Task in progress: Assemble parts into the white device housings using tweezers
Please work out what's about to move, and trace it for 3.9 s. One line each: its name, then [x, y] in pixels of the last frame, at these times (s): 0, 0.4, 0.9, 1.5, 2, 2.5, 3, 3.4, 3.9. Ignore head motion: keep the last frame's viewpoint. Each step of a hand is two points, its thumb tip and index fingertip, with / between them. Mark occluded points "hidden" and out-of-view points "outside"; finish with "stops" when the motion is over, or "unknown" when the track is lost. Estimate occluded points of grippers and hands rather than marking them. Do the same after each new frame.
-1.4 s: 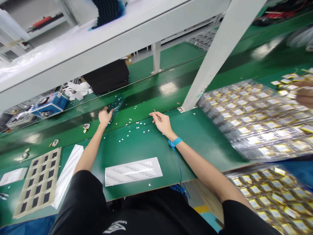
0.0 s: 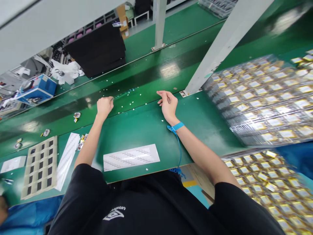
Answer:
translucent blue film strip: [125, 94] [142, 122] [138, 92] [166, 135] [145, 98] [114, 127] [119, 98] [109, 102] [109, 102]
thin metal tweezers: [168, 99] [170, 97] [170, 97] [191, 88] [188, 89] [192, 90] [187, 90] [189, 90] [186, 91]
left hand: [111, 99]/[112, 100] [121, 127]/[124, 122] [126, 98]/[125, 100] [145, 134]/[151, 130] [130, 104]/[131, 104] [98, 136]/[99, 132] [112, 106]/[108, 102] [152, 116]/[155, 108] [134, 150]/[137, 134]
right hand: [163, 89]/[156, 93] [167, 88]/[159, 91] [167, 88]/[159, 91] [191, 79]/[179, 81] [188, 79]/[176, 83] [191, 83]/[179, 85] [183, 78]/[178, 84] [181, 80]/[179, 84] [178, 81]/[176, 85]

